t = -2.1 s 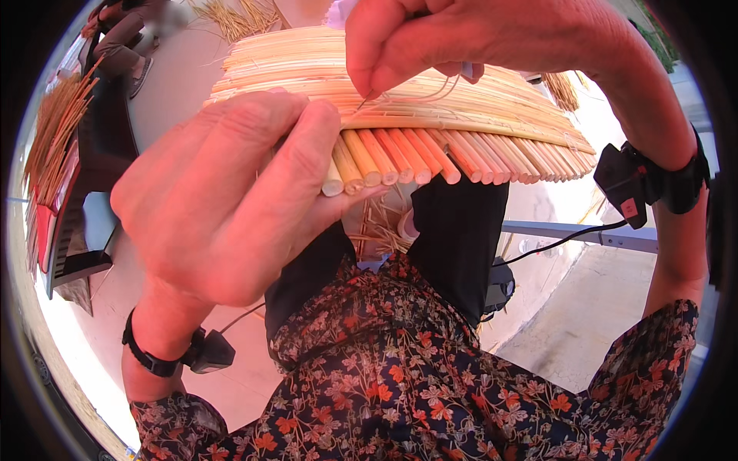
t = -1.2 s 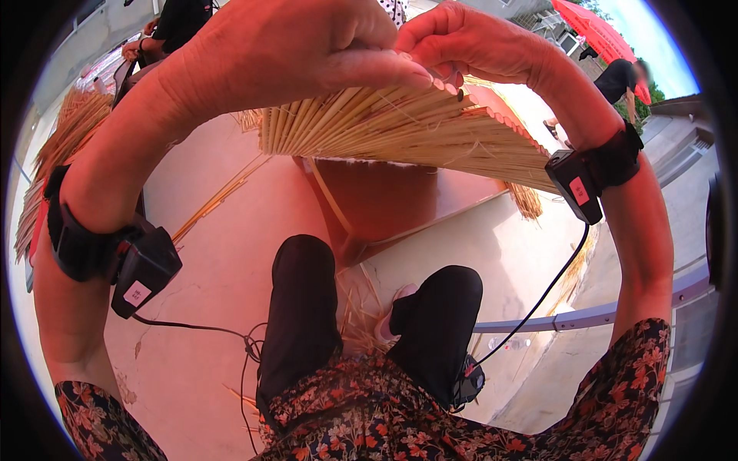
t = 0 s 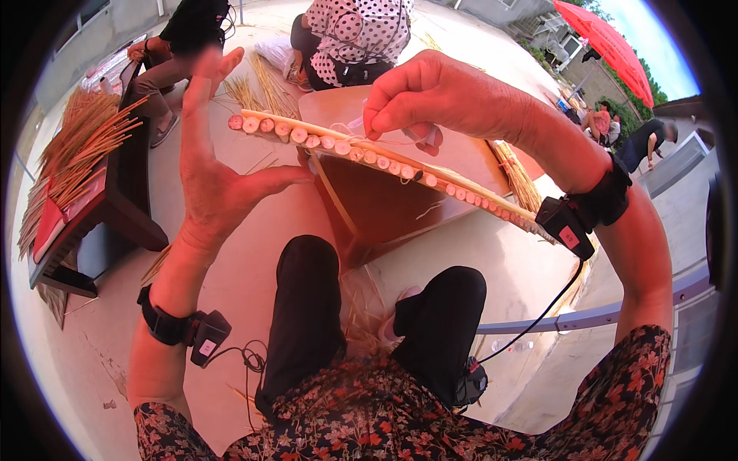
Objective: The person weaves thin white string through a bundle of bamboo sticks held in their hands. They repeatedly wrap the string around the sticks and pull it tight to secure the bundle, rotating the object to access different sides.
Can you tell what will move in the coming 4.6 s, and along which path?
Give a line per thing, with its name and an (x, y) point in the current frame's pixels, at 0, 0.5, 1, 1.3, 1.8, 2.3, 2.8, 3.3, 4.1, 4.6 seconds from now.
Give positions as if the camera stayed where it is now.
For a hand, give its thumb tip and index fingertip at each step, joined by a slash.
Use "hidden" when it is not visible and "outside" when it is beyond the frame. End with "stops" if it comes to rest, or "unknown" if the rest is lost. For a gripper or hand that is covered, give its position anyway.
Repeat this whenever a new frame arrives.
woven bamboo stick panel: (386, 159) (412, 190) (460, 190) (451, 198) (344, 304) (365, 299) (442, 223) (456, 222) (480, 208) (451, 243)
needle with white string: (375, 138) hidden hidden hidden (381, 341) (420, 278) hidden hidden hidden (537, 279)
left hand: (319, 165)/(233, 46) (368, 113)/outside (418, 149)/outside (414, 141)/outside (301, 264)/(223, 97) (335, 248)/(261, 57) (412, 209)/outside (429, 213)/outside (441, 180)/outside (428, 238)/outside
right hand: (383, 123)/(375, 134) (468, 218)/(457, 194) (509, 175)/(500, 176) (501, 195)/(489, 194) (405, 335)/(397, 329) (435, 269)/(422, 268) (485, 198)/(474, 190) (494, 188)/(484, 176) (511, 193)/(498, 190) (490, 234)/(482, 233)

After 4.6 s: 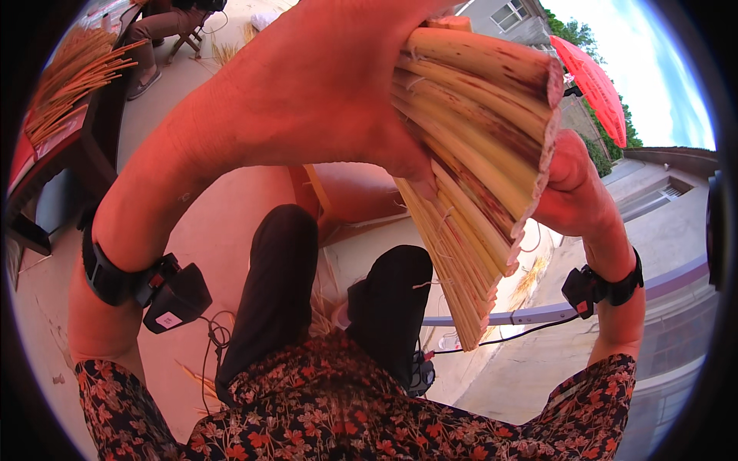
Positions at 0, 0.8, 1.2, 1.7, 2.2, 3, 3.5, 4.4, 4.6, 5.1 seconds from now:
woven bamboo stick panel: (467, 179) (408, 190) (379, 201) (419, 160) (481, 209) (602, 187) (518, 282) (502, 278) (464, 121) (413, 81)
needle with white string: (530, 240) (463, 246) (401, 191) (430, 185) (459, 141) (607, 191) hidden hidden (392, 297) (454, 207)
left hand: (441, 177)/outside (375, 153)/outside (459, 251)/(356, 133) (423, 246)/(399, 178) (469, 152)/(447, 100) (598, 205)/(621, 136) (484, 321)/(504, 304) (463, 316)/(493, 305) (428, 180)/(434, 121) (371, 142)/(354, 94)
right hand: (487, 194)/(480, 192) (460, 227)/(455, 221) (395, 164)/(388, 165) (454, 204)/(469, 206) (487, 121)/(482, 121) (595, 200)/(591, 184) (487, 336)/(487, 327) (470, 318)/(468, 308) (404, 310)/(405, 299) (454, 231)/(463, 214)

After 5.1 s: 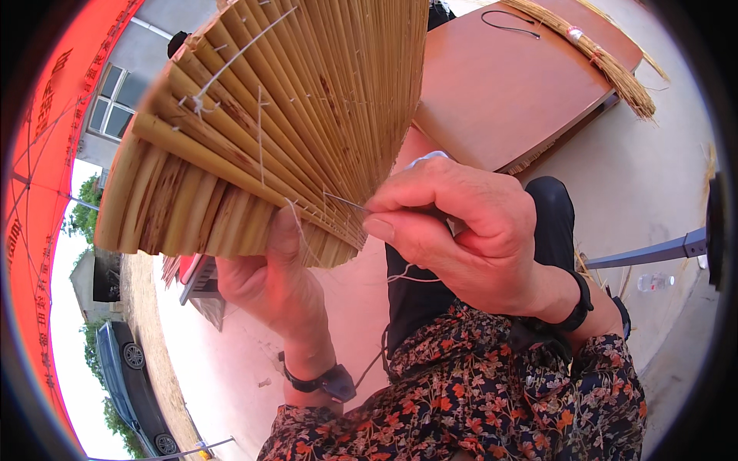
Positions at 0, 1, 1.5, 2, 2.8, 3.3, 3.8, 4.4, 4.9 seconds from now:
woven bamboo stick panel: (288, 121) (276, 124) (443, 136) (494, 161) (489, 164) (502, 165) (499, 166) (513, 165) (323, 74)
needle with white string: (352, 205) (289, 213) (425, 330) hidden hidden hidden hidden hidden (295, 108)
left hand: (271, 204)/(254, 181) (265, 210)/(242, 188) (420, 242)/(388, 225) (491, 288)/(490, 274) (486, 285)/(491, 287) (492, 288)/(503, 285) (482, 276)/(500, 274) (498, 279)/(500, 270) (233, 83)/(227, 74)
right hand: (382, 219)/(372, 203) (328, 217)/(301, 191) (456, 236)/(434, 222) (526, 275)/(516, 257) (528, 287)/(524, 261) (526, 295)/(527, 264) (496, 331)/(500, 293) (529, 292)/(536, 242) (500, 215)/(501, 183)

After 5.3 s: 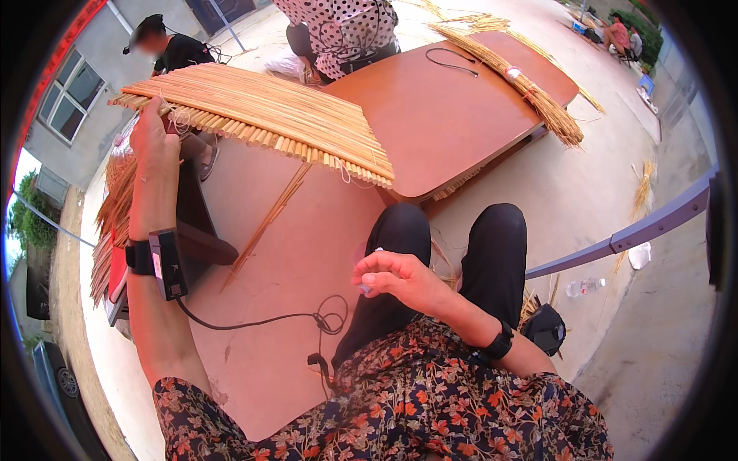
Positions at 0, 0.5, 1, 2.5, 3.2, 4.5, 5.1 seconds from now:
woven bamboo stick panel: (265, 115) (327, 181) (402, 219) (407, 230) stops
needle with white string: (184, 124) (340, 235) (453, 250) (458, 258) (462, 261) hidden hidden
left hand: (156, 95)/(156, 100) (323, 240)/(293, 217) (371, 304)/(401, 291) (402, 301)/(412, 297) (408, 306)/(408, 293) (410, 304)/(411, 290) (381, 321)/(384, 293)
right hand: (366, 276)/(358, 271) (399, 205)/(381, 198) (482, 201)/(469, 195) (421, 288)/(419, 264) (425, 292)/(424, 267) (433, 280)/(429, 264) (422, 287)/(420, 270)

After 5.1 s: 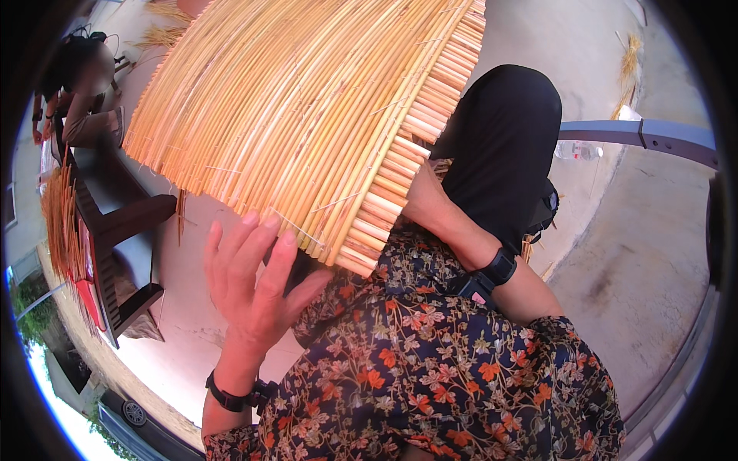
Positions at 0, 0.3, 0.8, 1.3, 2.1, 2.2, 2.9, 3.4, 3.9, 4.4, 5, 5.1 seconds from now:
woven bamboo stick panel: (317, 109) (321, 91) hidden hidden hidden hidden hidden hidden hidden (392, 17) (385, 79) (385, 81)
left hand: (315, 262)/(299, 232) (331, 222)/(346, 194) unknown
right hand: (371, 177)/(364, 153) (381, 164)/(368, 152) outside unknown

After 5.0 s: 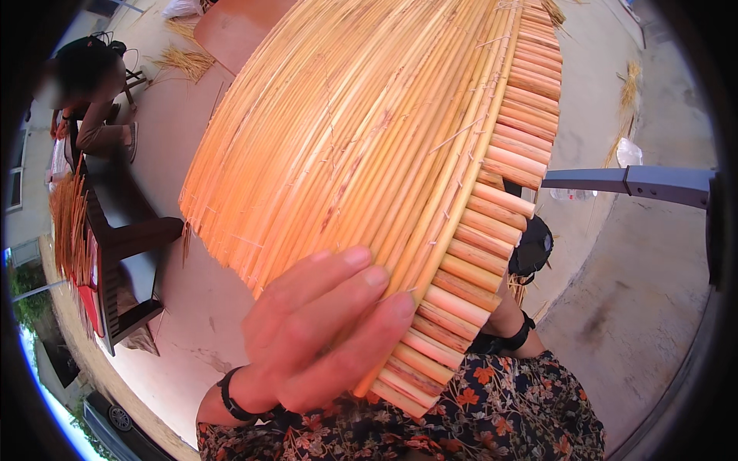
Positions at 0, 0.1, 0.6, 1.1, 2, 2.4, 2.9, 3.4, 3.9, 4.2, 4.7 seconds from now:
woven bamboo stick panel: (375, 161) (375, 163) (383, 160) (375, 161) (379, 144) (373, 149) (306, 127) (156, 71) (153, 65) (154, 67) (159, 72)
needle with white string: hidden hidden hidden hidden hidden (451, 286) (358, 233) (185, 152) (158, 155) (183, 156) (179, 159)
left hand: (387, 316)/(403, 303) (388, 317)/(405, 301) (387, 317)/(407, 298) (385, 319)/(401, 300) (341, 305)/(350, 267) (346, 297)/(354, 258) (245, 259)/(207, 210) (74, 208)/(30, 175) (70, 215)/(25, 178) (82, 212)/(33, 168) (83, 220)/(36, 184)
right hand: (471, 291)/(455, 238) (474, 287)/(460, 235) (469, 271)/(457, 228) (443, 273)/(433, 223) (406, 251)/(377, 214) (415, 248)/(380, 203) (402, 252)/(361, 244) (218, 172)/(154, 108) (186, 167)/(136, 109) (200, 181)/(140, 131) (202, 186)/(149, 151)

